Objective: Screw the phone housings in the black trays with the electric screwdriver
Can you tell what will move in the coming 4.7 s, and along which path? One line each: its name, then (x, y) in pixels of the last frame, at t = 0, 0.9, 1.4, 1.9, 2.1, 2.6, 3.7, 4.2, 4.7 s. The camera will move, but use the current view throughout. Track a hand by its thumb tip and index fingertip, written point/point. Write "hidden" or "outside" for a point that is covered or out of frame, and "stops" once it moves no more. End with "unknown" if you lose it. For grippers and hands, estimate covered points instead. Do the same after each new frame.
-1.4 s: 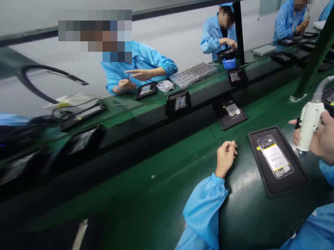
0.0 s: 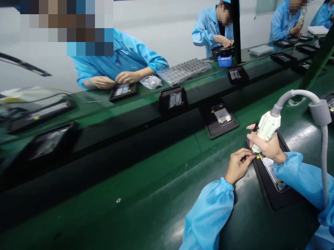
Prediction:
white electric screwdriver: (266, 131) (265, 124) (262, 127) (329, 116) (330, 140) (317, 138) stops
black foam tray: (277, 174) (277, 174) (277, 174) (277, 174) (277, 174) (277, 174) (260, 180) hidden hidden
phone housing with yellow tab: (273, 170) (273, 170) (273, 170) (273, 170) (273, 170) (279, 164) (261, 174) hidden hidden
left hand: (255, 156)/(254, 158) (250, 153)/(250, 149) (250, 153)/(250, 149) (250, 152)/(251, 150) (245, 146)/(243, 143) (287, 159)/(268, 140) (242, 240)/(225, 214) unknown
right hand: (248, 135)/(249, 129) (250, 129)/(251, 125) (248, 134)/(250, 132) (289, 117)/(287, 107) (311, 133)/(311, 126) (325, 153)/(321, 145) unknown

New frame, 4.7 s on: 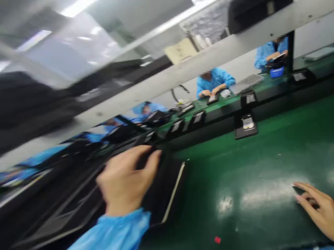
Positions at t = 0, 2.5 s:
left hand: (162, 152)/(153, 148) (320, 159)/(316, 153)

